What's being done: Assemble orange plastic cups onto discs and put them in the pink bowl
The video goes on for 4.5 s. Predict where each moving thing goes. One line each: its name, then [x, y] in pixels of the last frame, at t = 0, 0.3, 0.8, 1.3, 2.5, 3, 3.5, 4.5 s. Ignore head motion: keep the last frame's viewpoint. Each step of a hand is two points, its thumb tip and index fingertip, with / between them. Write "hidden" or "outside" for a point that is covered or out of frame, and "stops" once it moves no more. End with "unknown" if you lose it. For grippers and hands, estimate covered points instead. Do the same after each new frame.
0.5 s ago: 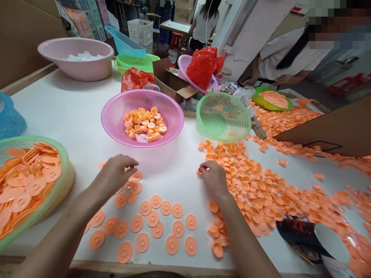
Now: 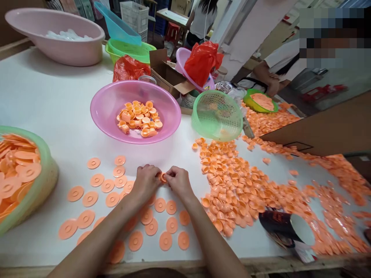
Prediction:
small orange cup: hidden hidden hidden hidden [173, 183] [168, 182] [166, 179] [183, 197]
small orange disc: hidden hidden hidden hidden [164, 186] [165, 183] [169, 190] [176, 205]
left hand: [162, 178]/[162, 178] [160, 177]/[163, 177] [160, 177]/[163, 178] [159, 172]/[158, 177] [162, 188]/[164, 184] [164, 185]/[164, 183] [169, 185]/[162, 190] [170, 200]/[174, 200]
right hand: [166, 176]/[166, 178] [166, 176]/[167, 177] [166, 176]/[166, 179] [174, 163]/[172, 167] [173, 178]/[173, 181] [169, 182]/[168, 187] [168, 187]/[165, 185] [193, 191]/[187, 189]

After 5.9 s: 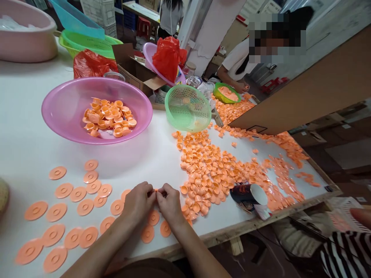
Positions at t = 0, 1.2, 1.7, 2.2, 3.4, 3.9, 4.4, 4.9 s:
light green mesh basket: [188, 109] [188, 109] [185, 112] [180, 113] stops
small orange cup: [157, 191] [154, 203] hidden hidden hidden hidden hidden hidden
small orange disc: [155, 191] [153, 201] hidden hidden hidden hidden hidden hidden
bunch of orange cups: [191, 143] [191, 143] [191, 143] [180, 148] [163, 185] [163, 213] [163, 213] hidden
left hand: [151, 192]/[149, 200] [159, 205]/[159, 199] unknown
right hand: [159, 192]/[158, 196] [157, 203]/[154, 199] [201, 122]/[203, 121] [185, 143]/[183, 141] [146, 155]/[147, 155] [140, 166]/[135, 168] [136, 167]/[132, 170] [154, 148]/[149, 148]

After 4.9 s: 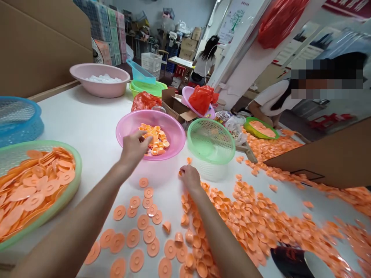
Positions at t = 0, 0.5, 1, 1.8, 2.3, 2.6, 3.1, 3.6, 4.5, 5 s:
small orange cup: [181, 173] [163, 182] [164, 180] [162, 181] [160, 166] hidden hidden hidden hidden hidden
small orange disc: [143, 183] [156, 182] [161, 181] [160, 180] [161, 163] hidden hidden hidden hidden hidden
small orange cup: hidden hidden hidden hidden hidden [190, 163] [166, 191] [163, 191] hidden hidden
small orange cup: hidden hidden hidden hidden hidden hidden [185, 173] [185, 173] [183, 175] [161, 191]
left hand: [150, 141]/[150, 138] [153, 185]/[157, 182] [161, 177]/[162, 177] [160, 180]/[159, 183] [154, 164]/[158, 165] [143, 144]/[145, 139] [159, 185]/[161, 188] [158, 189]/[160, 192] [142, 190]/[149, 186] [159, 192]/[159, 191]
right hand: [184, 172]/[179, 171] [164, 181]/[163, 182] [166, 182]/[164, 182] [164, 182]/[162, 183] [191, 161]/[188, 159] [194, 164]/[189, 162] [168, 190]/[168, 191] [166, 190]/[165, 192] [186, 173]/[182, 175] [164, 191]/[163, 192]

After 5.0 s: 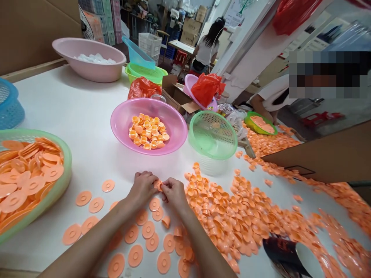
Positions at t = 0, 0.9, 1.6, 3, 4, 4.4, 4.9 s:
small orange cup: hidden hidden [187, 179] [161, 181] hidden hidden hidden
small orange disc: hidden [153, 204] [153, 204] [160, 181] hidden hidden hidden
small orange cup: hidden hidden hidden hidden [168, 213] [162, 207] [162, 203]
left hand: [158, 187]/[158, 186] [156, 183]/[155, 186] [146, 154]/[148, 152] [160, 183]/[160, 187] [158, 213]/[163, 209] [159, 213]/[164, 205] [159, 210]/[158, 212]
right hand: [163, 186]/[162, 187] [160, 184]/[159, 186] [187, 178]/[185, 173] [165, 183]/[164, 185] [174, 211]/[169, 213] [168, 207]/[164, 209] [165, 208]/[162, 212]

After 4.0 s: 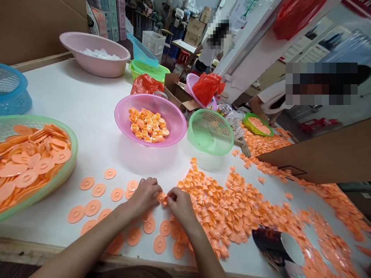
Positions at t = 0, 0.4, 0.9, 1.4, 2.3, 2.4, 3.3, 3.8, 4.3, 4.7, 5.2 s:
small orange cup: [165, 200] [160, 195] [160, 191] [158, 201] [168, 218] [169, 222] hidden hidden hidden hidden hidden
small orange disc: [161, 197] [158, 196] hidden hidden [168, 213] [168, 217] hidden hidden hidden hidden hidden
small orange cup: hidden hidden hidden hidden hidden hidden [174, 202] [164, 195] [165, 193] [162, 161] hidden
small orange disc: hidden hidden hidden hidden hidden hidden [160, 199] [161, 195] [164, 193] [163, 160] hidden
left hand: [157, 200]/[161, 197] [158, 200]/[162, 194] [158, 197]/[157, 198] [157, 201]/[154, 208] [167, 224]/[173, 209] [167, 227]/[174, 213] [155, 203]/[158, 201] [159, 195]/[161, 196] [161, 192]/[159, 199] [158, 157]/[159, 162] [144, 188]/[148, 185]
right hand: [171, 199]/[167, 200] [166, 195]/[162, 197] [163, 196]/[160, 199] [163, 202]/[160, 206] [176, 221]/[171, 212] [174, 223]/[169, 214] [177, 200]/[176, 201] [167, 193]/[167, 196] [167, 193]/[167, 196] [179, 182]/[176, 180] [182, 184]/[182, 186]

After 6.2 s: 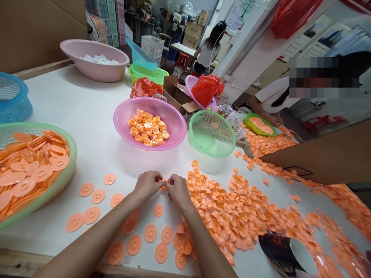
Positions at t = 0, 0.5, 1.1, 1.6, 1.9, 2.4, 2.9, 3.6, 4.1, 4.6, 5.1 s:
small orange cup: hidden hidden [184, 204] [161, 209] [161, 206] [157, 205] hidden hidden hidden hidden hidden
small orange cup: hidden hidden hidden hidden hidden hidden [197, 211] [163, 208] [162, 201] [162, 182] [162, 182]
small orange disc: hidden hidden hidden hidden hidden hidden hidden [160, 209] [161, 202] [162, 185] [162, 185]
left hand: [162, 181]/[162, 183] [161, 180]/[159, 183] [144, 126]/[137, 112] [157, 207]/[158, 208] [160, 211]/[161, 210] [155, 212]/[156, 212] [165, 175]/[165, 170] [158, 208]/[159, 209] [159, 204]/[156, 210] [151, 133]/[152, 135] [173, 187]/[176, 171]
right hand: [168, 184]/[168, 184] [165, 182]/[166, 182] [190, 204]/[182, 201] [164, 208]/[165, 210] [166, 208]/[165, 211] [162, 208]/[159, 213] [197, 209]/[192, 210] [166, 205]/[164, 210] [164, 205]/[162, 210] [194, 183]/[192, 182] [198, 197]/[196, 201]

